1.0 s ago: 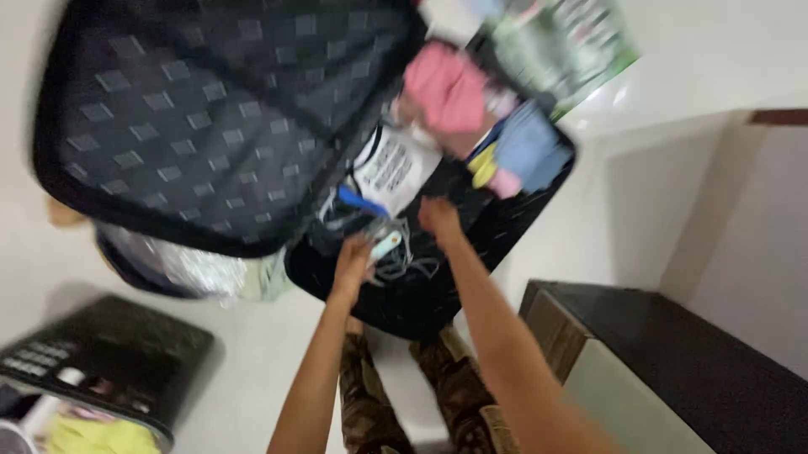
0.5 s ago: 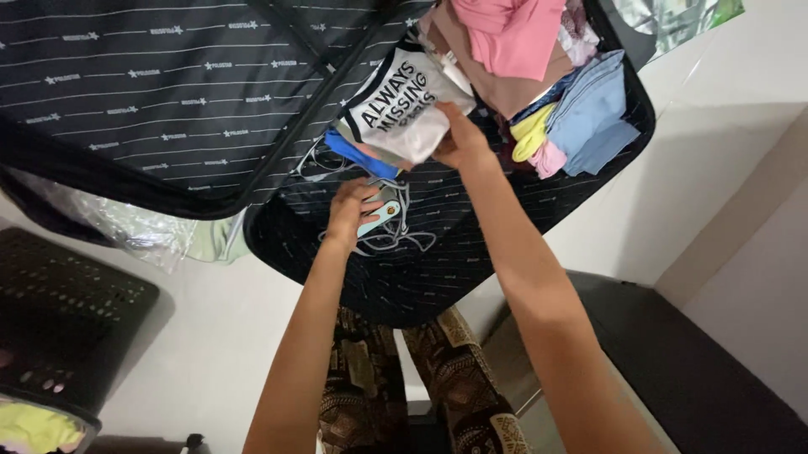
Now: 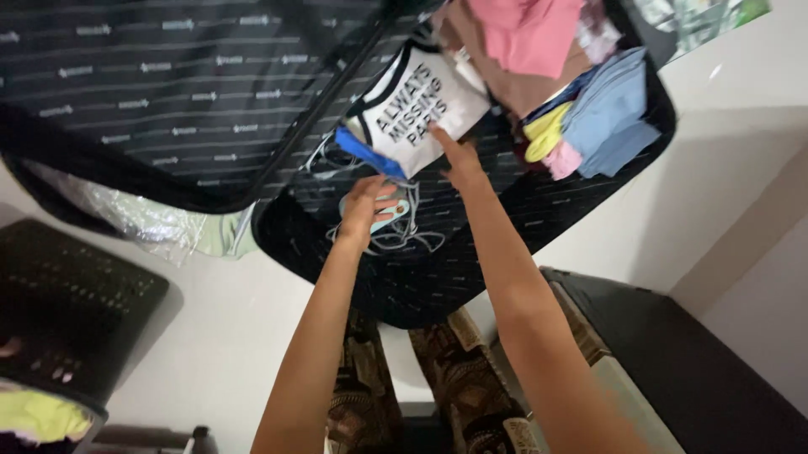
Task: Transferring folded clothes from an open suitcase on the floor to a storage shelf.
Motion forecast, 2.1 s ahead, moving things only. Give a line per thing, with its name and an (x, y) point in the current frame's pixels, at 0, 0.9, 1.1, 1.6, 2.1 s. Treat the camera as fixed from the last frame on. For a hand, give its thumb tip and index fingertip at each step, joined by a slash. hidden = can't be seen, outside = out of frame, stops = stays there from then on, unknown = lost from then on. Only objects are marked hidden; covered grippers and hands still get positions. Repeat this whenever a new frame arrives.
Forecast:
folded clothes stack with white "Always Missing Paris" top: (414, 110) (466, 169) (488, 306) outside outside
light blue device with grey cord: (389, 216) (371, 228) hidden hidden hidden
left hand: (378, 180)/(382, 179) (395, 217)/(420, 235) (426, 289)/(459, 271) outside unknown
right hand: (433, 130)/(452, 134) (482, 204)/(488, 201) (500, 368)/(502, 345) outside outside

